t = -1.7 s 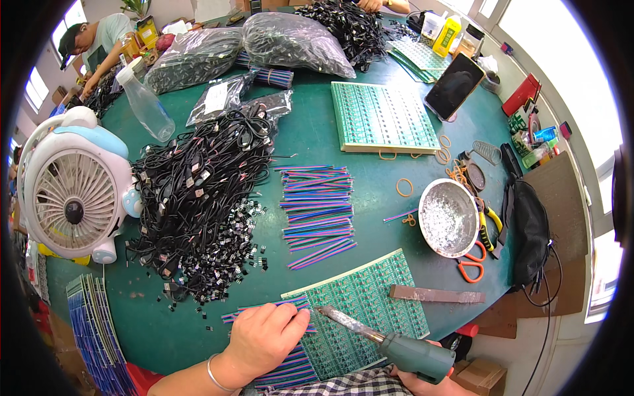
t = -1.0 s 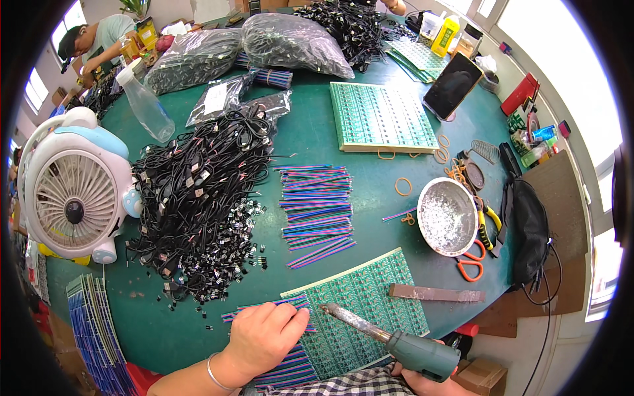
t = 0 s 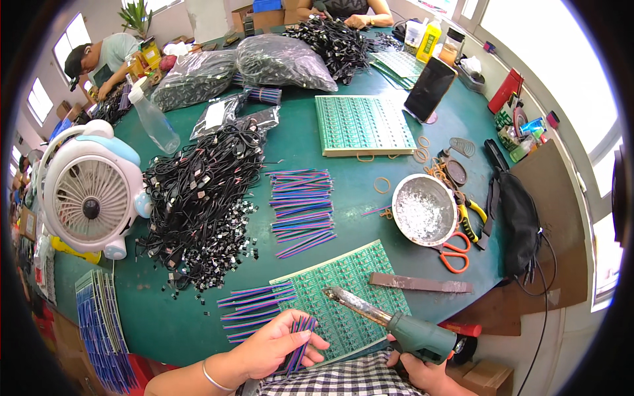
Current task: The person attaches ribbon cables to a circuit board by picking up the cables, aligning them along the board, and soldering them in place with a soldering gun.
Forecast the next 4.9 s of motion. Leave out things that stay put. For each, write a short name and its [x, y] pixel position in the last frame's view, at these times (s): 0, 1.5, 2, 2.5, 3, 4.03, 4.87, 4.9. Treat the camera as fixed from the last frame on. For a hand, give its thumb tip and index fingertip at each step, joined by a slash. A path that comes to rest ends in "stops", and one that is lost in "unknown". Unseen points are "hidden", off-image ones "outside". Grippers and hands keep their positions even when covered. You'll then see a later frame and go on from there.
green soldering gun: [409, 333] [390, 344] [395, 343] [388, 344] [389, 344] [399, 341] stops
bunch of multicolored ribbon cables: [299, 342] [298, 319] [298, 318] [298, 319] [299, 318] [299, 319] hidden hidden
left hand: [307, 331]/[311, 325] [285, 318]/[294, 308] [286, 318]/[294, 308] [286, 319]/[294, 308] [286, 319]/[293, 308] [287, 319]/[294, 310] [279, 324]/[295, 306] [280, 323]/[294, 307]
right hand: [396, 353]/[397, 341] [378, 364]/[383, 346] [378, 362]/[384, 345] [378, 363]/[384, 346] [379, 364]/[384, 345] [382, 359]/[385, 351] stops

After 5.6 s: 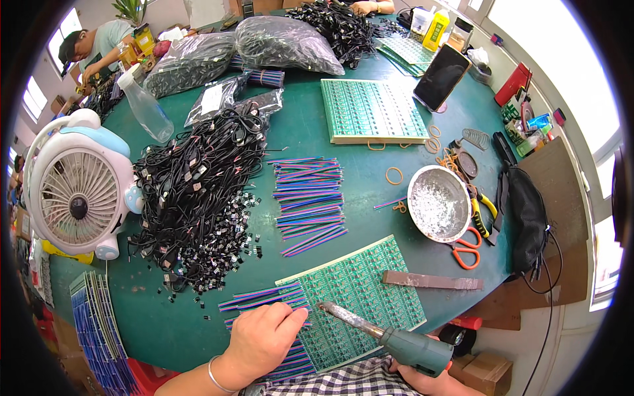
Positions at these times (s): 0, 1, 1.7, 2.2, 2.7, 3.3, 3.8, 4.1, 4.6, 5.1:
left hand: [291, 325]/[301, 317] [292, 329]/[302, 316] [297, 325]/[303, 315] [292, 327]/[302, 317] [292, 326]/[302, 317] [283, 335]/[299, 311] [297, 330]/[303, 322] stops

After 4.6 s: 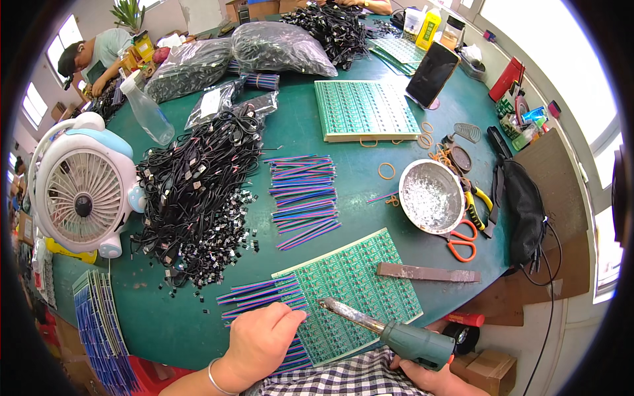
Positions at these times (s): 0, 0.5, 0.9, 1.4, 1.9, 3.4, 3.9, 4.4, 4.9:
green soldering gun: [404, 339] [400, 342] [394, 343] [399, 343] [397, 344] [414, 340] [417, 340] [409, 345] [408, 345]
left hand: [295, 325]/[299, 316] [296, 326]/[302, 316] [294, 327]/[302, 316] [300, 326]/[304, 315] [300, 326]/[303, 315] [255, 327]/[258, 314] [292, 335]/[311, 310] [302, 337]/[307, 329] [299, 336]/[305, 325]
right hand: [389, 362]/[398, 343] [389, 365]/[397, 344] [387, 363]/[395, 341] [389, 365]/[396, 344] [391, 362]/[396, 341] [407, 360]/[404, 342] [408, 361]/[407, 342] [404, 367]/[401, 352] [404, 367]/[402, 349]

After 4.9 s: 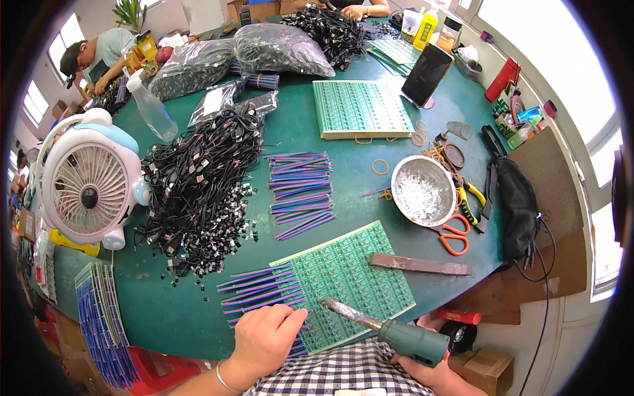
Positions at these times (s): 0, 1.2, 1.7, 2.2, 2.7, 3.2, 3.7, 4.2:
green soldering gun: [402, 337] [396, 338] [389, 338] [390, 340] [394, 339] [395, 339] [399, 337] [461, 306]
right hand: [398, 359]/[396, 340] [389, 358]/[391, 341] [388, 361]/[390, 342] [388, 361]/[390, 344] [389, 359]/[389, 344] [388, 361]/[390, 343] [393, 357]/[394, 340] [442, 317]/[441, 303]

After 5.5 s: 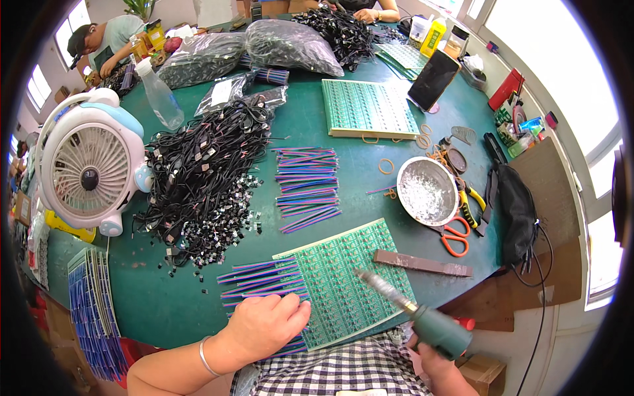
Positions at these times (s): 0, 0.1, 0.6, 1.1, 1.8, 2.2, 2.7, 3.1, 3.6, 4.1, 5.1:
green soldering gun: [432, 325] [448, 315] [433, 317] [415, 330] [395, 344] stops
left hand: [295, 319]/[304, 308] [294, 319]/[303, 308] [303, 336]/[300, 310] [293, 328]/[308, 311] [292, 322]/[304, 314] stops
right hand: [415, 340]/[419, 321] [424, 337]/[427, 315] [416, 342]/[417, 317] [403, 348]/[403, 330] [389, 355]/[388, 346] [389, 358]/[389, 347] stops

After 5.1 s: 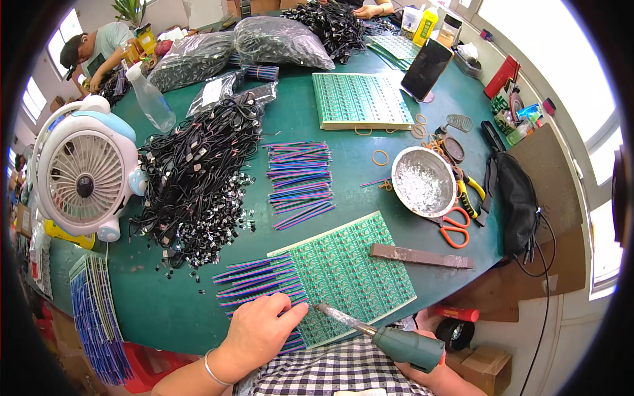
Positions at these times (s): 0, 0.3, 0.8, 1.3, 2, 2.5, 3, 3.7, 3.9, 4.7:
green soldering gun: [396, 344] [395, 344] [410, 333] [486, 248] [472, 263] [480, 267] [469, 274] [417, 338] [411, 338] [405, 342]
bunch of multicolored ribbon cables: hidden hidden hidden hidden [294, 155] [249, 169] [236, 205] [303, 335] stops
left hand: [292, 319]/[303, 310] [292, 319]/[303, 310] [293, 322]/[302, 312] [286, 274]/[293, 265] [305, 183]/[306, 175] [256, 180]/[255, 160] [248, 206]/[247, 194] [294, 332]/[300, 320] [293, 330]/[302, 319] [297, 329]/[305, 316]
right hand: [392, 357]/[389, 346] [391, 355]/[389, 345] [401, 347]/[404, 332] [473, 271]/[478, 250] [454, 286]/[465, 260] [464, 291]/[471, 267] [452, 300]/[461, 272] [413, 358]/[412, 336] [407, 359]/[411, 335] [398, 361]/[398, 346]

